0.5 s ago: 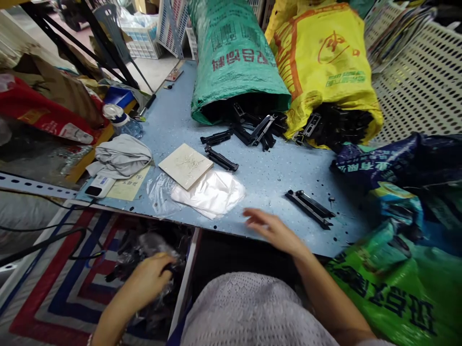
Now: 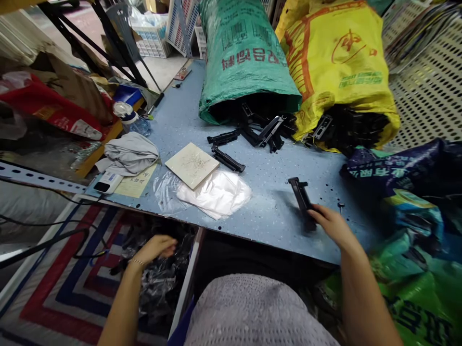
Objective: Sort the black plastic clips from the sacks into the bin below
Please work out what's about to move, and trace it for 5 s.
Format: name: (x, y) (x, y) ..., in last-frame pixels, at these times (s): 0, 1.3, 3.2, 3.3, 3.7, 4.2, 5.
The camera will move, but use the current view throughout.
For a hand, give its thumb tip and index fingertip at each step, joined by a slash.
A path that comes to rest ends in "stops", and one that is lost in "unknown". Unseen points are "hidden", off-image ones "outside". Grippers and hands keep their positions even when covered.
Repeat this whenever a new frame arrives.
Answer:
black plastic clip: (302, 203) (225, 208) hidden hidden hidden hidden hidden
black plastic clip: (228, 160) (228, 160) (261, 192) (266, 194) (283, 203) (289, 199) (289, 199)
black plastic clip: hidden hidden (286, 136) (286, 136) (280, 139) (267, 186) (263, 166)
right hand: (307, 210)/(304, 207) (228, 210)/(224, 201) (261, 213)/(261, 220) (268, 190)/(266, 201) (281, 145)/(279, 152) (271, 172)/(270, 171) (274, 169)/(275, 182)

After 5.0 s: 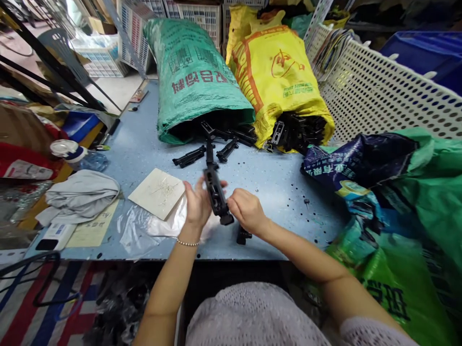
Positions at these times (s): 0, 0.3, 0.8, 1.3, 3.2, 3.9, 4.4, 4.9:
black plastic clip: (244, 234) (244, 234) (244, 206) (247, 221) hidden hidden hidden hidden
black plastic clip: (217, 195) (268, 224) (253, 208) (260, 223) hidden hidden hidden hidden
black plastic clip: (227, 150) (227, 150) (227, 150) (227, 150) (220, 213) (217, 214) (221, 209) (213, 213)
left hand: (185, 187)/(217, 182) (235, 226)/(253, 218) (252, 220)/(251, 206) (257, 221)/(257, 207) (221, 198)/(220, 188) (219, 198)/(223, 192) (228, 212)/(217, 190) (211, 200)/(218, 202)
right hand: (230, 194)/(235, 204) (233, 171)/(242, 182) (248, 169)/(248, 177) (262, 206)/(257, 190) (225, 192)/(226, 190) (227, 198)/(231, 196) (227, 188)/(237, 205) (220, 230)/(228, 234)

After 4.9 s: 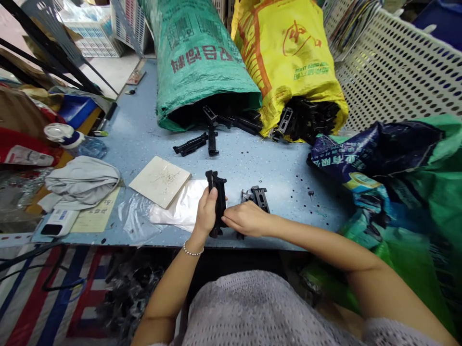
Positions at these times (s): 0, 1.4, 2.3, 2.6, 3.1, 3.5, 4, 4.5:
black plastic clip: (212, 140) (206, 196) hidden hidden hidden hidden hidden hidden
black plastic clip: (191, 145) (191, 145) (198, 189) (219, 215) (217, 223) (235, 222) (233, 207) (216, 192)
left hand: (214, 189)/(221, 192) (210, 193)/(206, 180) (193, 182)/(197, 180) (218, 197)/(224, 195) (218, 207)/(224, 211) (236, 205)/(249, 218) (202, 211)/(202, 215) (181, 216)/(188, 214)
right hand: (223, 220)/(231, 224) (217, 216)/(224, 216) (210, 188)/(211, 187) (215, 189)/(219, 187) (254, 215)/(256, 208) (273, 210)/(260, 198) (241, 212)/(236, 208) (212, 203)/(209, 207)

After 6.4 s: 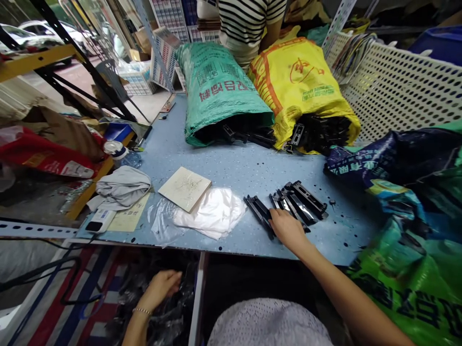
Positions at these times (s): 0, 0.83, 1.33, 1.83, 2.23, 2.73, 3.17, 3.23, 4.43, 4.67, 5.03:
black plastic clip: (260, 216) (234, 210) (209, 220) hidden hidden hidden hidden hidden hidden hidden hidden
black plastic clip: (280, 203) (280, 203) (280, 203) (280, 214) (245, 205) (227, 203) (220, 226) (220, 234) hidden hidden hidden
black plastic clip: (297, 207) (297, 207) (297, 207) (297, 207) (297, 207) (297, 207) (297, 207) (297, 207) (284, 209) (251, 204) (232, 191)
left hand: (187, 273)/(180, 287) (201, 214)/(209, 205) (217, 257)/(223, 235) unknown
right hand: (272, 219)/(269, 214) (234, 220)/(230, 221) (218, 238)/(215, 238) (291, 224)/(293, 219) (254, 215)/(249, 209) (229, 215)/(226, 210) (223, 235)/(221, 232) (222, 238)/(219, 235) (291, 218)/(288, 209) (255, 216)/(250, 211) (234, 204)/(231, 204)

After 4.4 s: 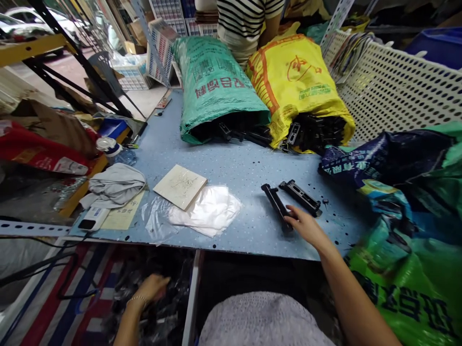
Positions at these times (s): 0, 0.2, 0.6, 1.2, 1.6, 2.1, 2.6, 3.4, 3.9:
black plastic clip: (277, 207) (244, 202) (226, 189) (224, 196) (226, 216) (164, 262) hidden hidden hidden
black plastic clip: (301, 197) (301, 197) (301, 197) (301, 197) (301, 197) (301, 197) (277, 204) (228, 211) (221, 204)
right hand: (284, 216)/(282, 207) (249, 214)/(244, 209) (228, 202)/(225, 201) (225, 205)/(224, 198) (232, 222)/(229, 225) (264, 214)/(257, 206) (288, 197)/(283, 189) (237, 224)/(232, 210) (223, 220)/(220, 215)

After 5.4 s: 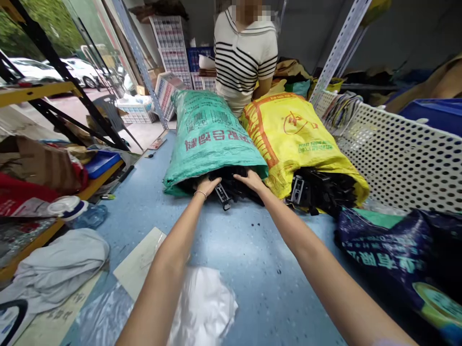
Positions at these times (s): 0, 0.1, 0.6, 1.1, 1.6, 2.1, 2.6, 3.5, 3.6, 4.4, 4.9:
bunch of black plastic clips: (230, 188) (232, 198) (261, 228) (257, 232) stops
black plastic clip: hidden hidden hidden hidden hidden (274, 259) (256, 343) outside outside outside outside
black plastic clip: hidden hidden hidden hidden hidden hidden hidden hidden hidden (233, 336) outside
left hand: (222, 179)/(214, 172) (225, 190)/(216, 179) (253, 237)/(236, 210) outside/(240, 316) outside/(240, 303) outside/(279, 310) (246, 325)/(247, 300) outside (237, 343)/outside (221, 329)/(234, 301) outside/(233, 312)
right hand: (235, 177)/(241, 166) (242, 188)/(246, 176) (302, 255)/(298, 226) outside outside (275, 272)/(277, 267) outside outside outside (252, 334)/outside outside

